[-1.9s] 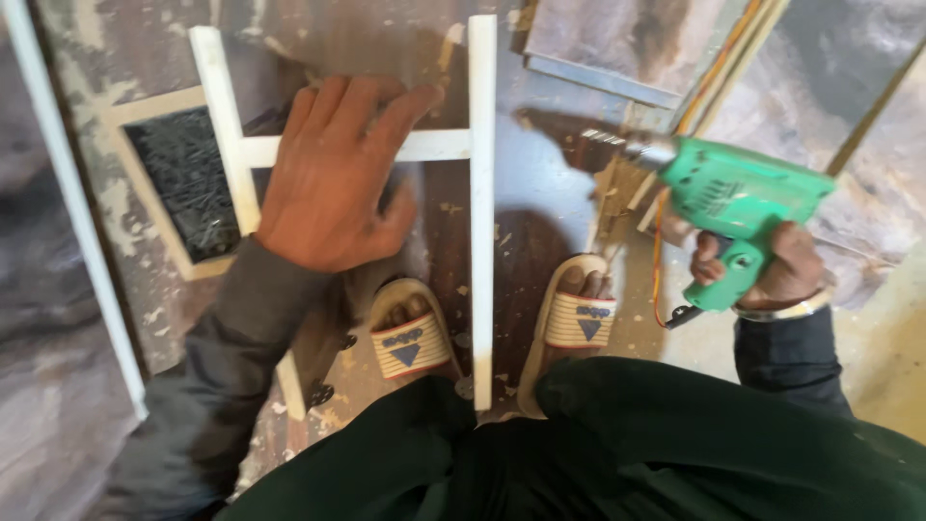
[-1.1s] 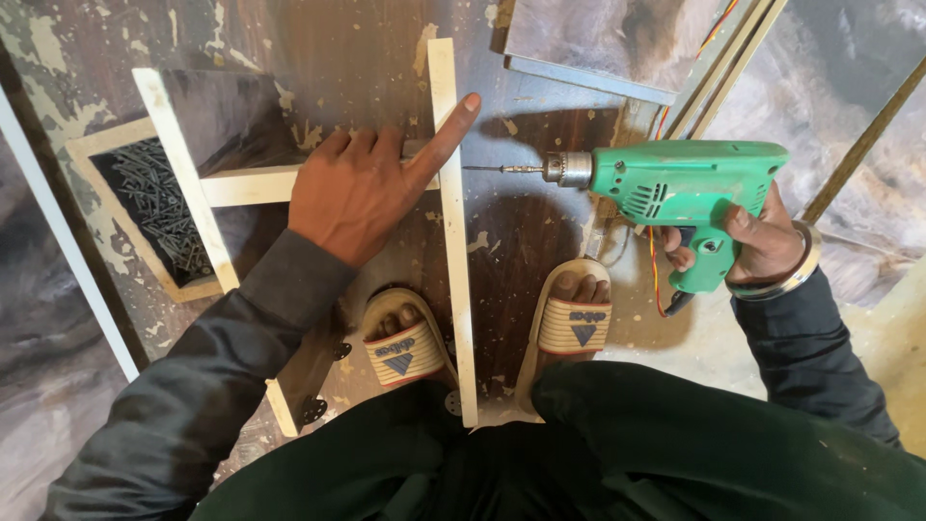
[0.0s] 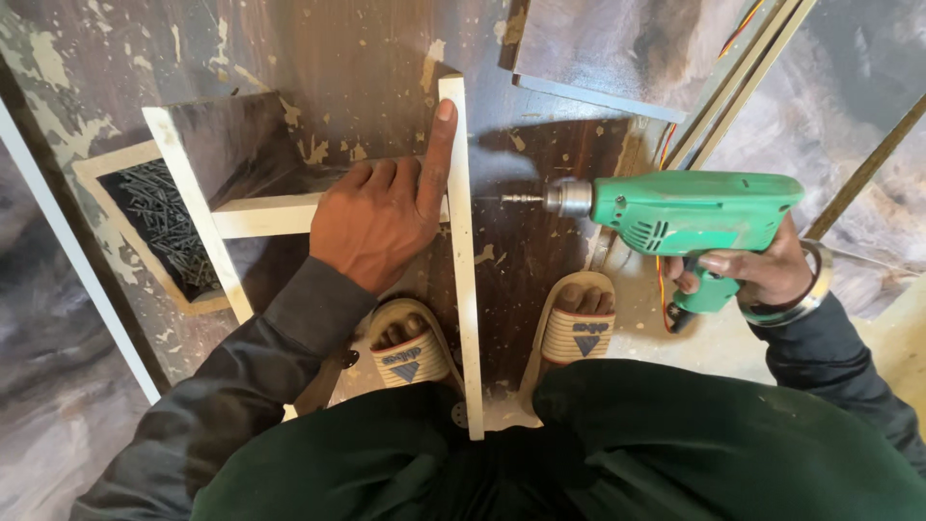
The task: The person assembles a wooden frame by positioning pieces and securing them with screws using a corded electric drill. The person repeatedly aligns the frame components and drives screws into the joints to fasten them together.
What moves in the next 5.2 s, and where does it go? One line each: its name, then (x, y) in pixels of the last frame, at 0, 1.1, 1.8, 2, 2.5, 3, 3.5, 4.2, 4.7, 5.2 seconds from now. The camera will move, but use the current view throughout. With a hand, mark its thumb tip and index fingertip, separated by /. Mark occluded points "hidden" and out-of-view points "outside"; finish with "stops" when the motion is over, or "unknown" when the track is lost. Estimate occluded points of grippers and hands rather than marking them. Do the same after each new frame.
green corded electric drill: (687, 214) (646, 190) (608, 187) (628, 189) (657, 209) (654, 202) (655, 194) (647, 176) (649, 164) (617, 210)
H-shaped wooden frame: (318, 213) (313, 211) (332, 215) (329, 217) (326, 217) (328, 218) (330, 226) (328, 225) (327, 217) (332, 195)
left hand: (407, 179)/(436, 111) (409, 174)/(431, 100) (385, 218)/(386, 167) (386, 223)/(384, 171) (391, 226)/(378, 170) (390, 222)/(382, 172) (385, 210)/(389, 174) (377, 205)/(384, 178) (387, 227)/(386, 166) (368, 222)/(313, 148)
right hand: (707, 260)/(683, 199) (661, 219)/(621, 149) (651, 221)/(623, 123) (669, 233)/(650, 143) (694, 249)/(675, 177) (684, 238)/(667, 168) (672, 244)/(654, 166) (659, 217)/(636, 129) (658, 217)/(639, 121) (629, 203)/(613, 169)

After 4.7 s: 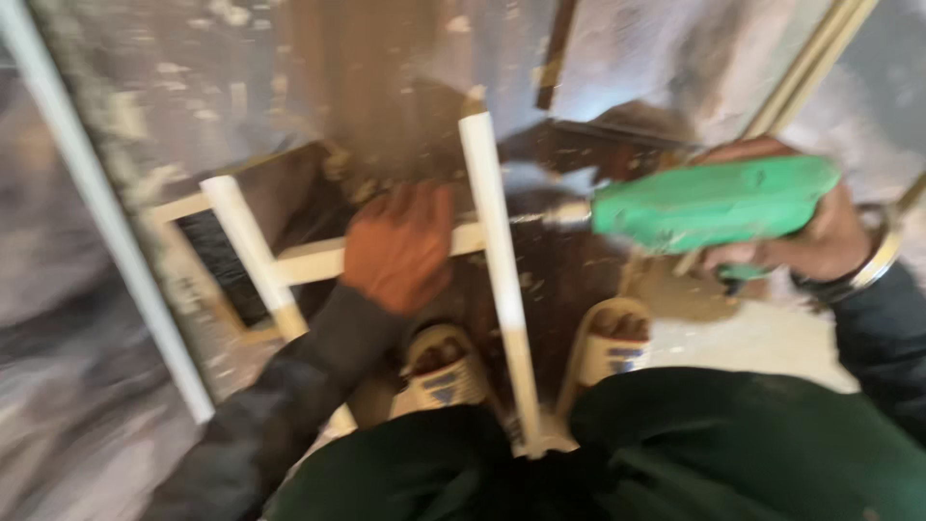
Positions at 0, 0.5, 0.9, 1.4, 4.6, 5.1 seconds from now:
green corded electric drill: (705, 205) (664, 223) (653, 214) (656, 224) stops
H-shaped wooden frame: (376, 252) (382, 239) (380, 209) (390, 208) hidden hidden
left hand: (434, 260)/(435, 204) (418, 258)/(372, 193) (354, 327)/(311, 292) (329, 337)/(306, 293) (389, 194)/(385, 160) (356, 235)/(347, 201)
right hand: (709, 251)/(687, 159) (675, 235)/(655, 199) (621, 282)/(655, 249) (511, 344)/(501, 269) unknown

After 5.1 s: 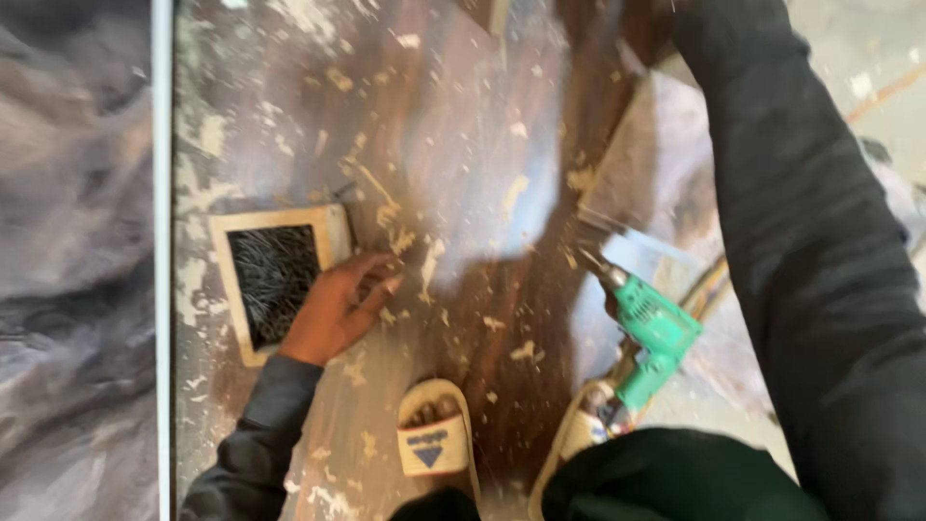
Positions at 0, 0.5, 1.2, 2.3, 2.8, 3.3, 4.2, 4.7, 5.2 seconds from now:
long marble-patterned panel: (907, 232) (907, 232) (907, 232) outside outside outside outside outside (788, 479)
small square marble-patterned panel: (658, 159) (658, 159) (658, 159) (658, 159) (658, 159) (658, 159) (551, 171) (514, 149) (486, 179)
left hand: (400, 283)/(395, 252) (437, 295)/(436, 263) (684, 354)/(687, 311) (874, 389)/(821, 294) (612, 235)/(604, 176) (552, 269)/(641, 183) (524, 272)/(585, 174) (497, 206)/(522, 155) unknown

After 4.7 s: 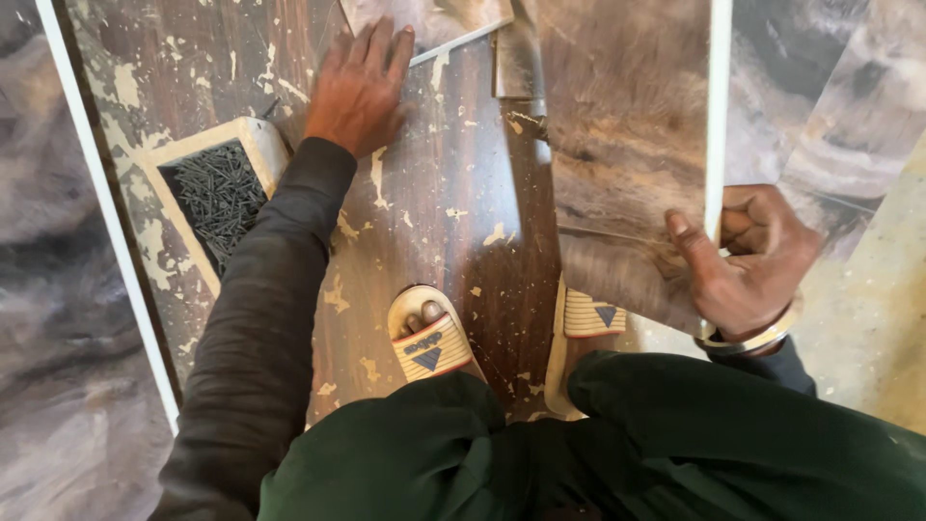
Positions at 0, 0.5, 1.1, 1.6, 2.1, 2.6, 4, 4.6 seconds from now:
long marble-patterned panel: (634, 145) (627, 109) (533, 116) (479, 130) (484, 137) (465, 142) (460, 141) (447, 120)
small square marble-patterned panel: (427, 22) (405, 53) (375, 96) (396, 177) (397, 203) (369, 206) (348, 210) (312, 222)
right hand: (688, 219)/(709, 221) (679, 204)/(706, 204) (584, 159)/(598, 148) (502, 237)/(492, 146) (506, 237)/(491, 165) (481, 234)/(471, 178) (484, 245)/(476, 170) (593, 189)/(649, 146)

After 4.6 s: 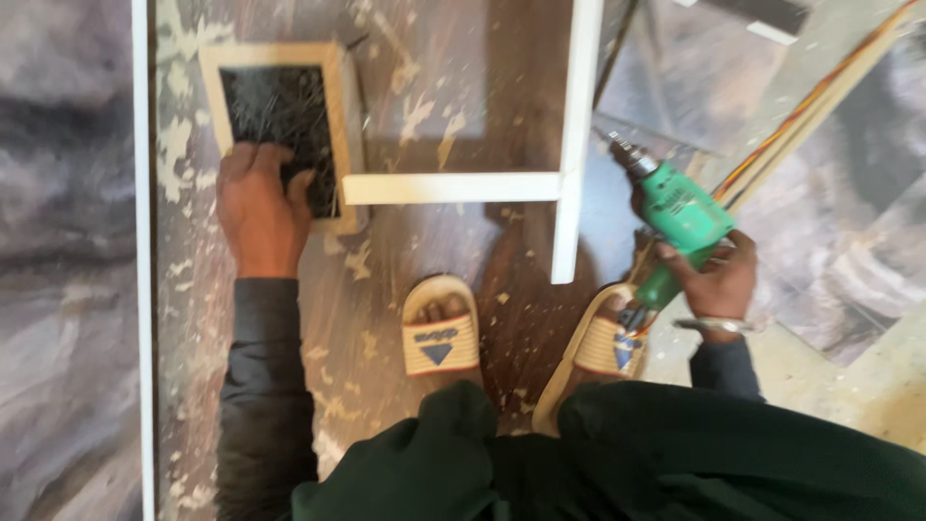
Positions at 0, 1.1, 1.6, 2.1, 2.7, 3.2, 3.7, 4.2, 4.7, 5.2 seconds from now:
green corded electric drill: (683, 214) (812, 244) (792, 277) (821, 248) (798, 245) (764, 234) (757, 227) (761, 219) (749, 214) (749, 193)
black screw: hidden hidden (554, 178) (622, 175) (624, 188) (576, 201) (569, 205) (573, 207) (568, 204) hidden
left hand: (300, 173)/(287, 161) (278, 140)/(281, 138) (547, 177)/(560, 171) (610, 188)/(607, 128) (508, 164)/(586, 146) (481, 183)/(577, 155) (480, 190)/(562, 159) (486, 195)/(564, 162) (495, 201)/(565, 165) (501, 185)/(577, 147)
right hand: (657, 235)/(727, 211) (791, 311)/(776, 272) (758, 319)/(819, 239) (783, 301)/(808, 233) (787, 291)/(789, 240) (762, 277)/(761, 221) (766, 271)/(761, 201) (760, 249)/(764, 180) (758, 255)/(752, 182) (754, 235)/(747, 154)

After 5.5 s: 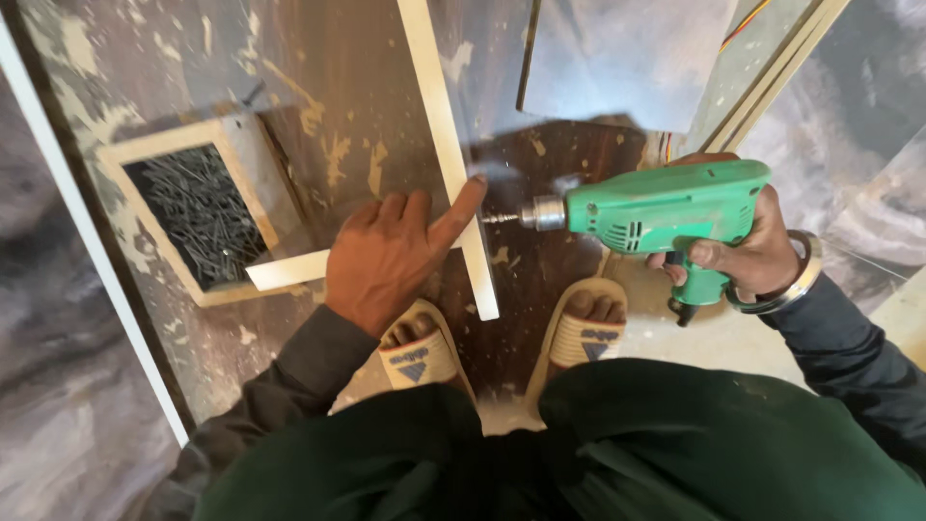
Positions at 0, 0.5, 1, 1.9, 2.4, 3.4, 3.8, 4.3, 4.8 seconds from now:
green corded electric drill: (666, 208) (667, 214) (652, 195) (627, 192) stops
long marble-patterned panel: (447, 145) (447, 145) (447, 145) (472, 177) outside (500, 243) (498, 251) (509, 261) (507, 249)
small square marble-patterned panel: (347, 258) (342, 255) (341, 257) (334, 256) outside (361, 227) (352, 237) (345, 238) (342, 224)
left hand: (424, 224)/(474, 176) (435, 230)/(477, 183) (428, 177)/(483, 135) (339, 216)/(282, 188) (100, 430)/(13, 390) (256, 212)/(341, 248) (373, 248)/(310, 200) (443, 231)/(440, 225) (446, 233)/(442, 219)
right hand: (691, 241)/(666, 163) (682, 253)/(674, 175) (674, 211)/(640, 178) (480, 266)/(467, 198) (628, 475)/(617, 390) (501, 254)/(512, 172) (494, 263)/(510, 203) (492, 316)/(502, 264) (505, 330)/(490, 268)

